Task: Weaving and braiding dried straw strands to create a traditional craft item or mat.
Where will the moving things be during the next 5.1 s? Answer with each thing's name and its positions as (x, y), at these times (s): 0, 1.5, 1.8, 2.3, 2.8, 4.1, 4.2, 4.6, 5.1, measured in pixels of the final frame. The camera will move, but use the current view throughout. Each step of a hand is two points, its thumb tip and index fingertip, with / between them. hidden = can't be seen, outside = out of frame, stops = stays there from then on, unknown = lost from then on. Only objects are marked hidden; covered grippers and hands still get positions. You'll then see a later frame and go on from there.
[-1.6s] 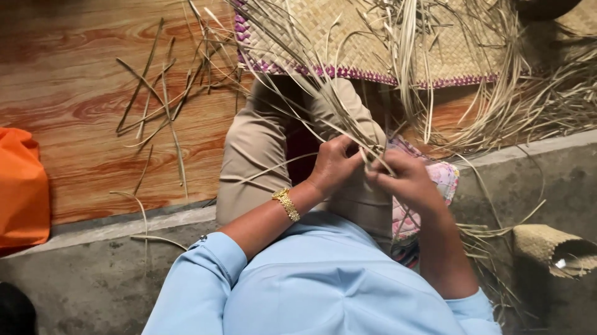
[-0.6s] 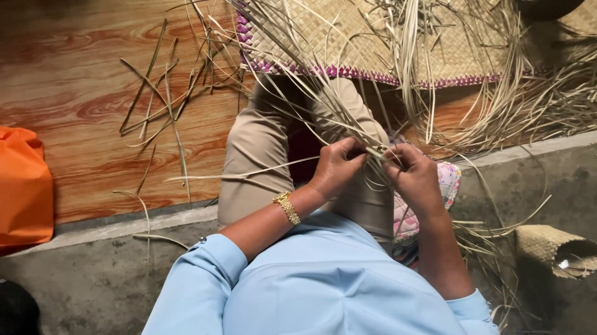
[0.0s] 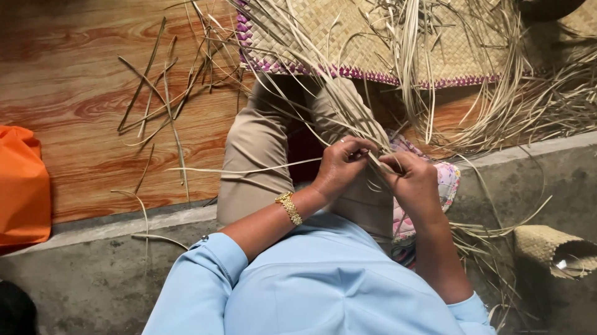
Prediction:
partly woven bundle of straw strands: (376, 156) (380, 155) (379, 155) (379, 151) (377, 161) (371, 147) (371, 147) (368, 147) (362, 154)
left hand: (370, 157)/(374, 151) (369, 155)/(372, 150) (369, 156)/(373, 148) (369, 157)/(373, 148) (374, 157)/(369, 151) (361, 145)/(359, 140) (363, 145)/(360, 140) (364, 146)/(362, 141) (243, 66)/(242, 69)
right hand: (377, 167)/(379, 162) (383, 168)/(382, 161) (380, 167)/(380, 163) (379, 159)/(385, 144) (372, 180)/(379, 182) unknown

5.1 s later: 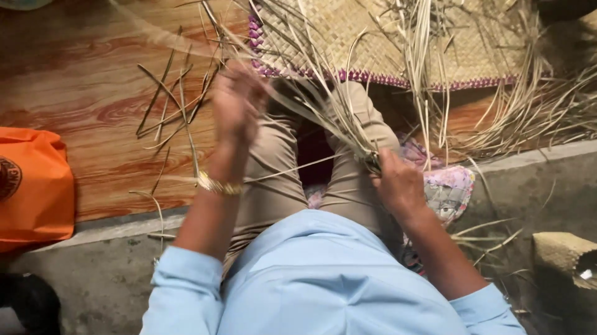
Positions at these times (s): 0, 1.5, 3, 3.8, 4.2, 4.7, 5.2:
partly woven bundle of straw strands: (371, 158) (379, 153) (384, 153) (385, 154) (390, 151) (390, 156) (393, 148)
left hand: (254, 73)/(254, 75) (381, 148)/(375, 150) (383, 159)/(383, 154) (364, 142)/(350, 141) (384, 150)/(387, 147) (260, 17)/(257, 22) (393, 147)/(390, 152)
right hand: (375, 180)/(383, 160) (379, 172)/(386, 138) (385, 155)/(389, 152) (386, 156)/(389, 152) (392, 153)/(394, 149) (390, 162)/(390, 160) (391, 156)/(392, 153)

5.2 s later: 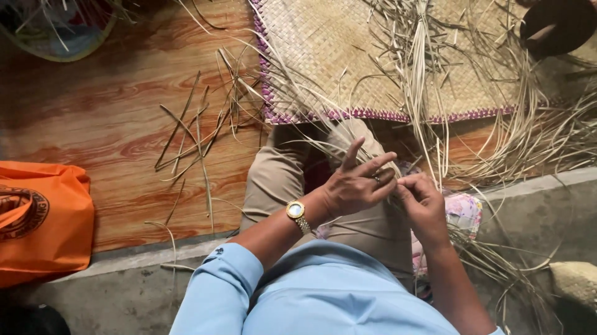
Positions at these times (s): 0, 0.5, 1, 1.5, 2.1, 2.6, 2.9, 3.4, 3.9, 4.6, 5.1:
partly woven bundle of straw strands: (396, 179) (389, 187) (390, 189) (384, 188) (382, 188) (386, 196) (386, 197) (385, 200) (385, 197) (385, 187) (387, 193)
left hand: (394, 178)/(392, 182) (250, 118)/(262, 112) (384, 189)/(376, 184) (386, 194)/(381, 192) (380, 200)/(379, 197) (383, 203)/(383, 198) (381, 208)/(382, 201) (377, 210)/(382, 203) (383, 210)/(381, 203) (382, 195)/(380, 193) (386, 192)/(385, 188)
right hand: (395, 186)/(395, 183) (387, 189)/(386, 186) (394, 190)/(395, 180) (379, 192)/(383, 177) (380, 187)/(380, 180) (385, 189)/(386, 185) (387, 199)/(384, 192) (385, 203)/(382, 198) (384, 199)/(381, 193) (383, 188)/(385, 184) (387, 209)/(388, 207)

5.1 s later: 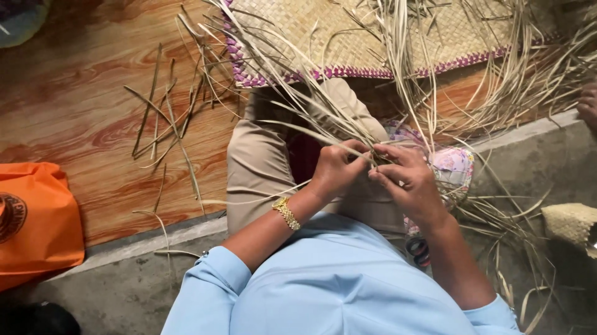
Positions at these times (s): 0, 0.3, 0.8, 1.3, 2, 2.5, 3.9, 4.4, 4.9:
right hand: (372, 173)/(372, 171) (387, 165)/(386, 165) (380, 168)/(377, 172) (380, 153)/(379, 150) (377, 158)/(384, 157) (387, 169)/(393, 164) (384, 156)/(390, 143) (377, 176)/(384, 165) (390, 159)/(389, 154)

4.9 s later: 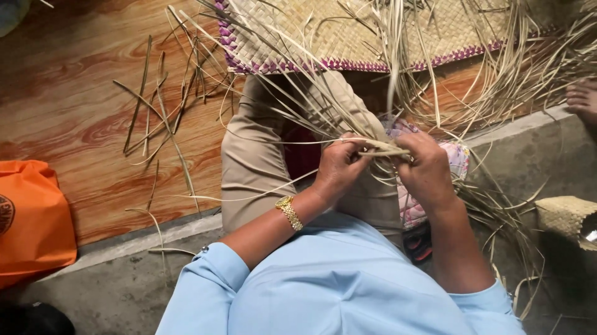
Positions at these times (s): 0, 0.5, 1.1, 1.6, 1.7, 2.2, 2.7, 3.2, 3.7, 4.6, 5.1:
partly woven bundle of straw strands: (381, 151) (379, 152) (382, 148) (381, 148) (379, 148) (378, 149) (378, 146) (380, 147) (380, 148) (374, 139) (377, 141)
left hand: (376, 152)/(373, 148) (371, 154)/(371, 149) (370, 149)/(368, 139) (376, 150)/(374, 145) (376, 151)/(374, 147) (381, 150)/(374, 149) (377, 153)/(374, 150) (378, 157)/(375, 154) (376, 160)/(373, 158) (364, 134)/(365, 131) (371, 140)/(368, 133)
right hand: (389, 155)/(388, 149) (383, 154)/(389, 147) (383, 153)/(387, 145) (385, 151)/(384, 146) (392, 151)/(387, 147) (380, 157)/(386, 149) (386, 154)/(390, 146) (383, 151)/(385, 147) (383, 148)/(384, 144) (370, 140)/(380, 135) (366, 162)/(374, 160)

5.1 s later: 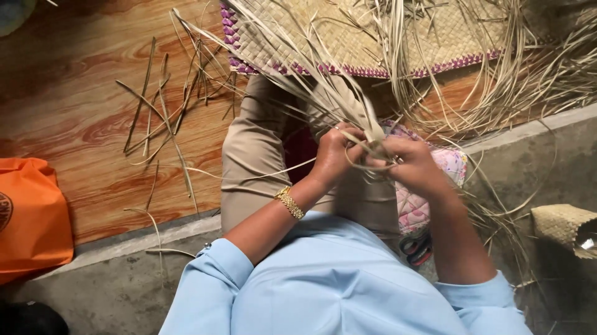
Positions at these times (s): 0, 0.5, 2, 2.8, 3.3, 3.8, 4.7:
partly woven bundle of straw strands: (375, 145) (380, 141) (383, 154) (372, 157) (373, 165) (367, 193) (349, 183)
single dried straw strand: hidden hidden hidden (430, 108) (432, 99) (440, 109) (411, 130)
left hand: (369, 144)/(366, 137) (375, 141)/(371, 139) (371, 157)/(382, 148) (335, 168)/(379, 136) (380, 159)/(397, 159) (385, 166)/(402, 151) (298, 134)/(298, 140)
right hand: (364, 165)/(372, 164) (534, 70)/outside (477, 142)/(464, 126) (419, 138)/(429, 126) (413, 133)/(417, 128) (387, 170)/(388, 175) (460, 126)/(452, 125)

